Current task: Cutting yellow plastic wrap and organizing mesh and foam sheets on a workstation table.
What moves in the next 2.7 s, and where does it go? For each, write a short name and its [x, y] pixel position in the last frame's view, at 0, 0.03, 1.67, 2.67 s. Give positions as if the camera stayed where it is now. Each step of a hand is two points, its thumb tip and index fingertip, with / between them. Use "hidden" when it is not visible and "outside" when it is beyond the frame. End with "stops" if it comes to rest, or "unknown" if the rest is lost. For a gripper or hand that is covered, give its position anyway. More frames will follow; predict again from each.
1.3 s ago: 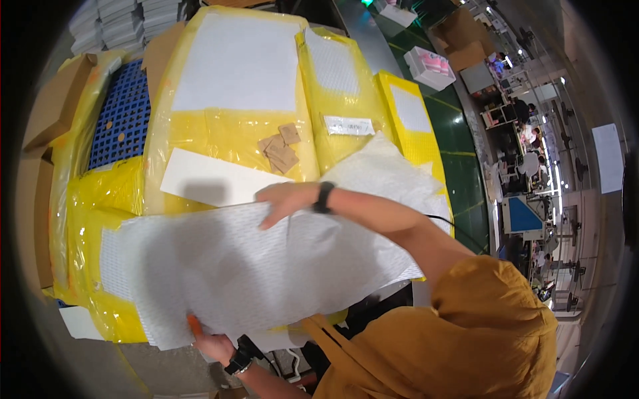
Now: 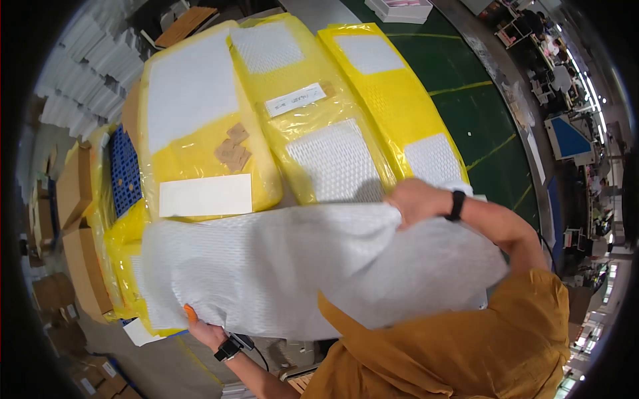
stack of white embossed paper sheets: [319, 267] [324, 275] [365, 215] [355, 180]
left hand: [185, 305]/[187, 295] [185, 305]/[187, 295] [313, 237]/[305, 222] [317, 175]/[313, 171]
right hand: [398, 229]/[394, 213] [407, 238]/[404, 222] [341, 136]/[331, 131] [344, 128]/[330, 107]

